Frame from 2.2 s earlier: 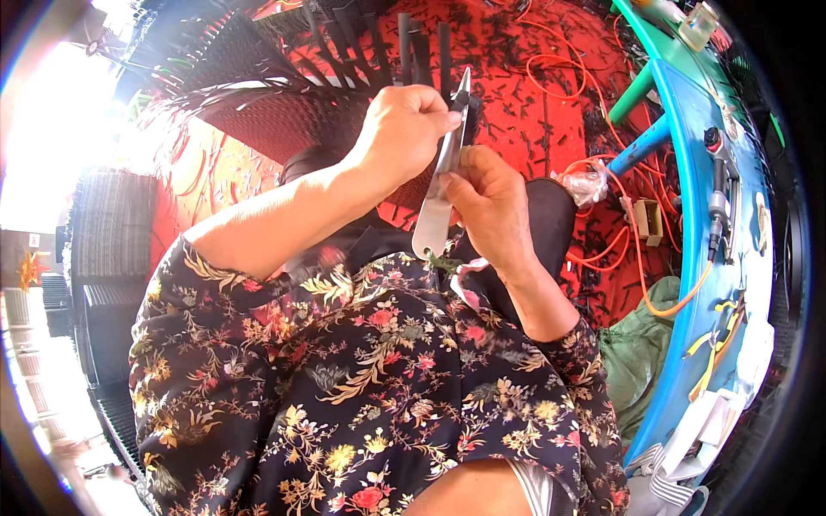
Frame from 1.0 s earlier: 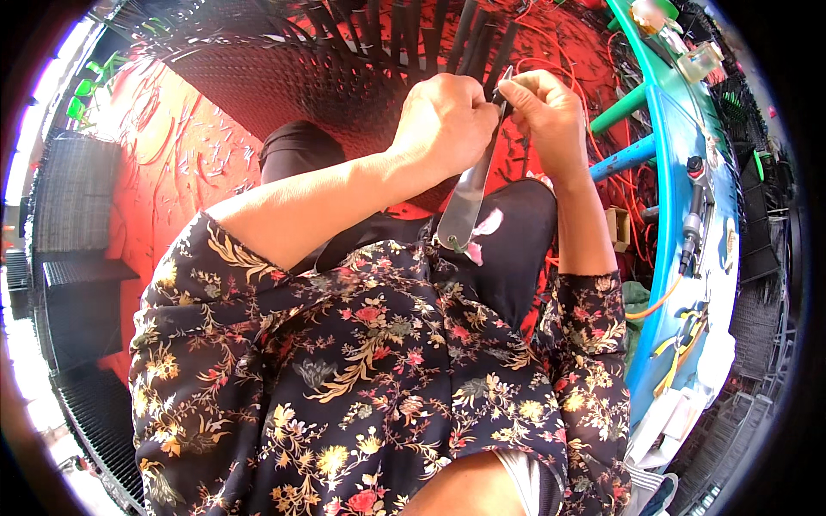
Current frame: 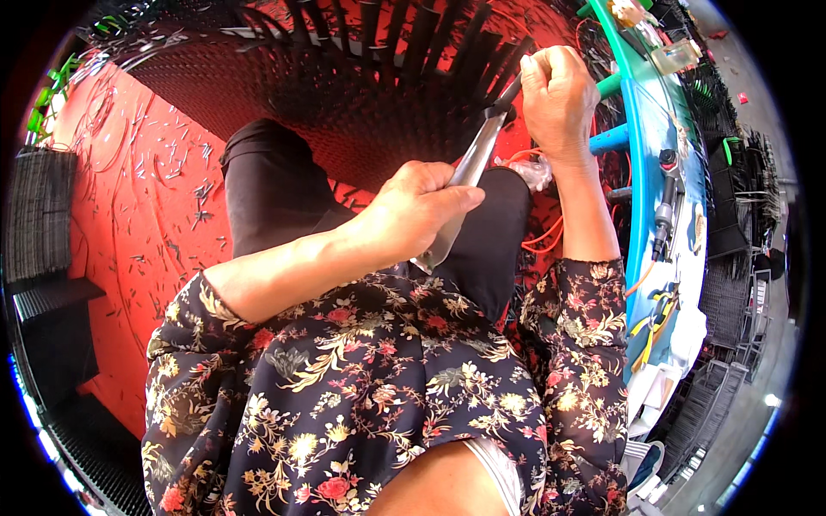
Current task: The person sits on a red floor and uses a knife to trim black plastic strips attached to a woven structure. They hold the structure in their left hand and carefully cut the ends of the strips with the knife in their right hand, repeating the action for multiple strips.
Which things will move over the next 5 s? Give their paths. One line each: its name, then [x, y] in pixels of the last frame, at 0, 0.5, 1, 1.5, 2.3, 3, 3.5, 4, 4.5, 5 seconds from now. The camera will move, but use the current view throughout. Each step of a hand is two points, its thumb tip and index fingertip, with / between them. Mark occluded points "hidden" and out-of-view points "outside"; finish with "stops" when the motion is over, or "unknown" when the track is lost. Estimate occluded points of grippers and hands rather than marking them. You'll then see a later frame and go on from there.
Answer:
curved metal knife: [467, 174] [460, 230] [492, 61] [488, 103] [473, 114] [454, 126] [452, 141] [472, 140] [471, 116] [454, 112]
black woven panel with loose strips: [338, 101] [334, 113] [294, 107] [314, 132] [306, 144] [272, 136] [269, 163] [284, 144] [308, 134] [305, 139]
left hand: [474, 188]/[458, 214] [428, 275]/[416, 268] [489, 81]/[466, 69] [489, 122]/[456, 115] [485, 137]/[456, 129] [455, 155]/[439, 141] [463, 177]/[457, 161] [482, 175]/[479, 153] [472, 147]/[458, 139] [463, 133]/[433, 128]
right hand: [522, 56]/[535, 67] [556, 86]/[536, 88] [499, 97]/[501, 98] [508, 127]/[519, 122] [506, 131]/[510, 122] [477, 152]/[454, 147] [473, 189]/[465, 185] [473, 171]/[459, 167] [474, 134]/[462, 119] [477, 141]/[461, 150]

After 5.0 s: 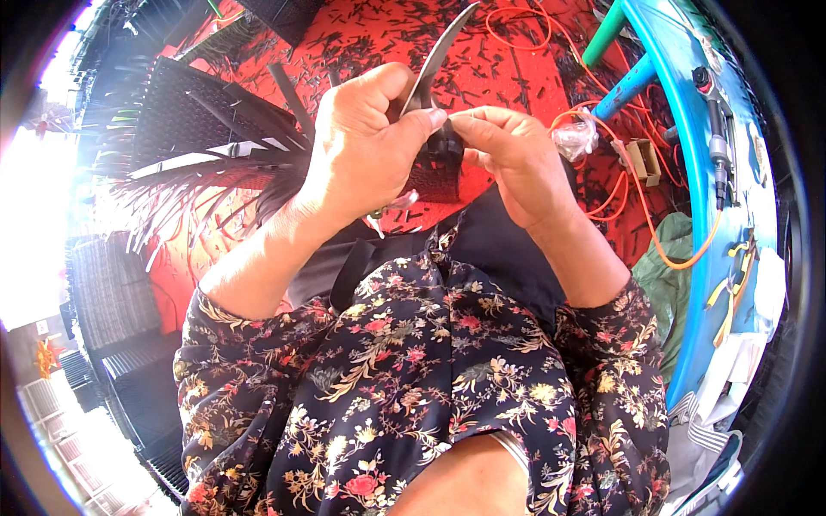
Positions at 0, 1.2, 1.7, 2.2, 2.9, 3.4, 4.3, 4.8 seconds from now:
curved metal knife: [419, 95] [403, 87] [403, 81] [417, 95] [443, 118] [458, 119] [416, 49] [599, 138]
black woven panel with loose strips: [290, 174] [296, 156] [284, 156] [279, 167] [272, 191] [279, 184] [277, 136] [277, 136]
left hand: [437, 113]/[404, 119] [440, 83]/[430, 82] [433, 94]/[426, 93] [427, 117]/[419, 111] [443, 141]/[423, 119] [456, 145]/[447, 118] [461, 62]/[478, 82] [476, 84]/[485, 29]
right hand: [459, 115]/[449, 128] [469, 95]/[449, 98] [467, 104]/[452, 102] [458, 128]/[479, 116] [502, 123]/[478, 126] [499, 140]/[493, 132] [426, 179]/[436, 115] [570, 178]/[577, 145]

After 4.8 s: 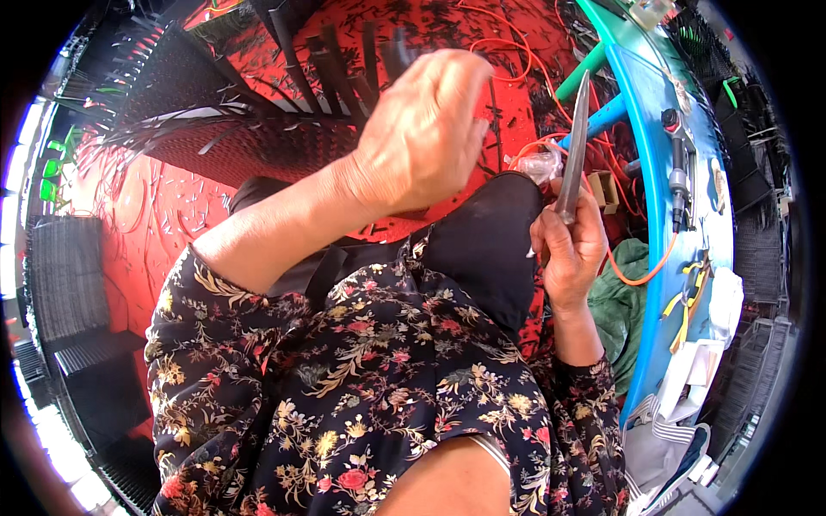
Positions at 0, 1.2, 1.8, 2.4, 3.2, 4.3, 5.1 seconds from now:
curved metal knife: [572, 178] [503, 80] [538, 89] [485, 103] [420, 160] [440, 138] [478, 91]
black woven panel with loose strips: [284, 142] [297, 152] [304, 134] [285, 182] [256, 202] [250, 187] [262, 142]
left hand: [473, 122]/[492, 76] [439, 157]/[437, 135] [441, 148]/[441, 122] [422, 207]/[409, 178] [397, 283]/[388, 236] [388, 269]/[383, 212] [407, 158]/[402, 121]
right hand: [542, 212]/[550, 184] [466, 81]/[484, 66] [493, 89]/[527, 63] [450, 112]/[459, 97] [392, 202]/[392, 172] [404, 175]/[406, 149] [451, 101]/[451, 98]

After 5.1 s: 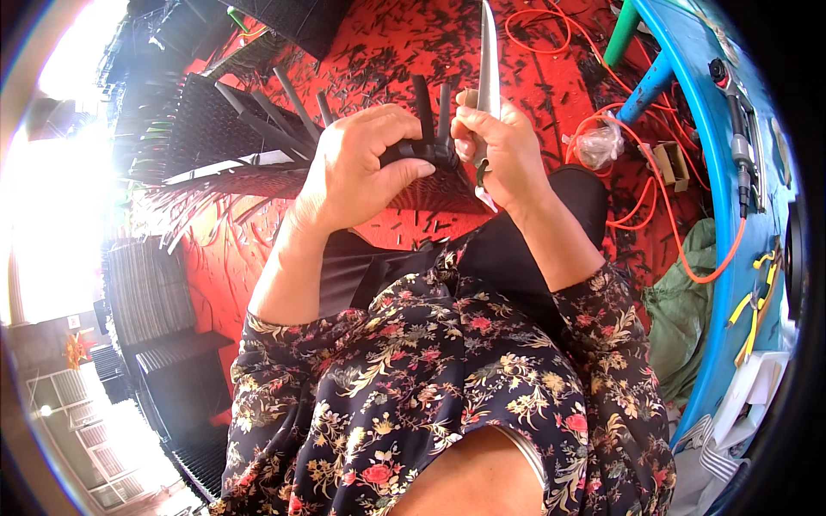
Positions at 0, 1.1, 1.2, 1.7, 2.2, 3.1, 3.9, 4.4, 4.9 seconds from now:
curved metal knife: [488, 93] [514, 144] [519, 145] [532, 150] [530, 146] [535, 152] [518, 138] [533, 142] [468, 55]
black woven panel with loose strips: [299, 178] [357, 144] [361, 142] [368, 142] [371, 144] [359, 159] [351, 167] [349, 168] [340, 170]
left hand: [424, 173]/[414, 141] [425, 84]/[442, 68] [424, 78]/[440, 63] [440, 74]/[448, 57] [453, 84]/[455, 72] [444, 101]/[445, 98] [434, 111]/[443, 108] [439, 103]/[447, 98] [442, 105]/[444, 100]
right hand: [462, 109]/[464, 104] [489, 156]/[493, 153] [494, 156]/[498, 154] [507, 162]/[510, 162] [530, 164]/[522, 158] [539, 182]/[547, 157] [532, 163]/[528, 138] [532, 174]/[535, 158] [454, 102]/[467, 102]

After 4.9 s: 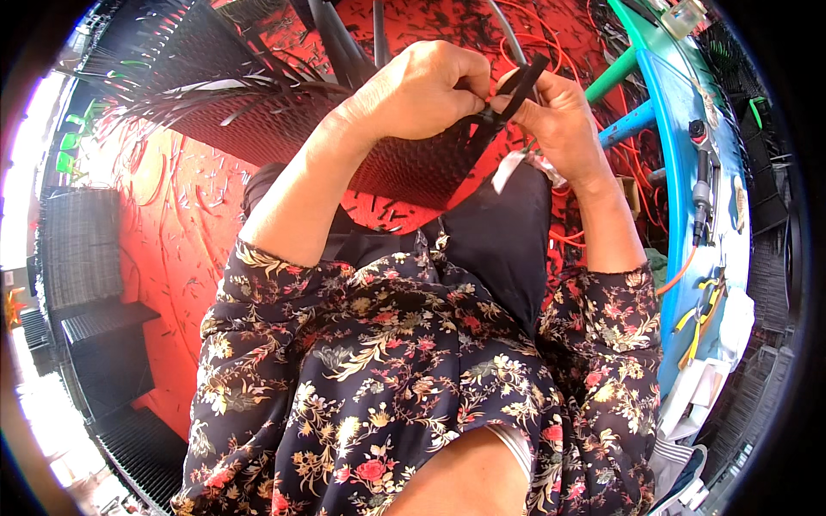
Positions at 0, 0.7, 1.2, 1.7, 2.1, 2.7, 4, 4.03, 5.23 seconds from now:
curved metal knife: [523, 64] [573, 175] [618, 188] [568, 254] [544, 299] [578, 131] [536, 132] [537, 129] [547, 136]
black woven panel with loose strips: [338, 139] [319, 129] [336, 134] [350, 159] [342, 197] [334, 186] [328, 170] [327, 169] [305, 157]
left hand: [472, 101]/[475, 97] [506, 123]/[514, 117] [536, 122]/[537, 116] [528, 167]/[521, 162] [529, 198]/[520, 183] [506, 179]/[513, 147] [486, 174]/[493, 137] [485, 175]/[493, 137] [470, 160]/[496, 138]
right hand: [493, 102]/[502, 106] [536, 141]/[544, 132] [562, 138]/[573, 135] [548, 194]/[561, 187] [538, 225]/[549, 229] [527, 169]/[529, 163] [494, 152]/[508, 160] [494, 151]/[507, 160] [501, 168]/[507, 161]

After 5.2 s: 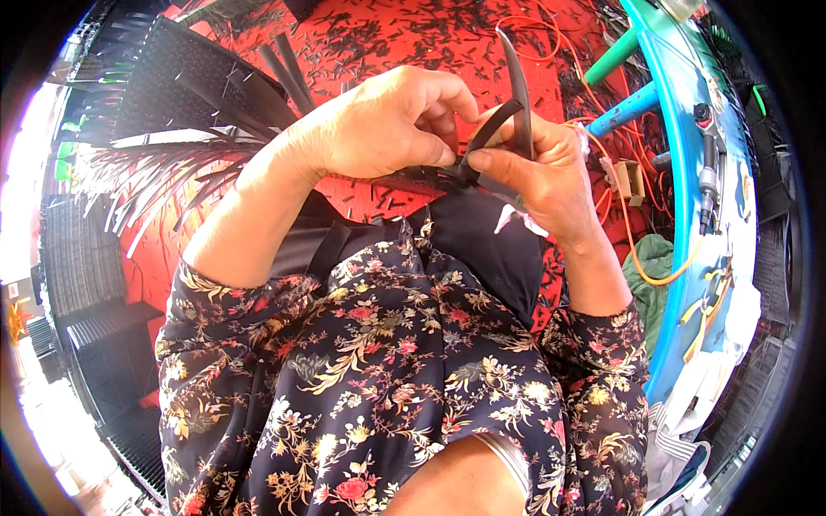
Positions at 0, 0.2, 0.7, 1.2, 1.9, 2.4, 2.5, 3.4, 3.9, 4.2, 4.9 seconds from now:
curved metal knife: [521, 123] [532, 99] [560, 124] [567, 114] [523, 176] [559, 97] [551, 83] [552, 65] [566, 79] [560, 77] [572, 159]
black woven panel with loose strips: [271, 165] [296, 146] [329, 126] [329, 129] [345, 111] [339, 114] [343, 114] [341, 120] [342, 122] [335, 125] [280, 208]
left hand: [440, 154]/[468, 129] [455, 135]/[471, 118] [467, 102]/[460, 105] [474, 90]/[452, 97] [485, 59]/[472, 64] [476, 54]/[470, 56] [479, 53]/[472, 57] [487, 52]/[481, 54] [492, 61]/[491, 59] [481, 69]/[490, 66] [446, 222]/[450, 171]
right hand: [471, 161]/[479, 152] [483, 124]/[481, 123] [487, 144]/[497, 105] [510, 113]/[508, 98] [494, 182]/[494, 177] [500, 100]/[506, 84] [495, 83]/[500, 65] [501, 63]/[503, 61] [513, 70]/[514, 64] [516, 74]/[507, 68] [544, 182]/[530, 156]

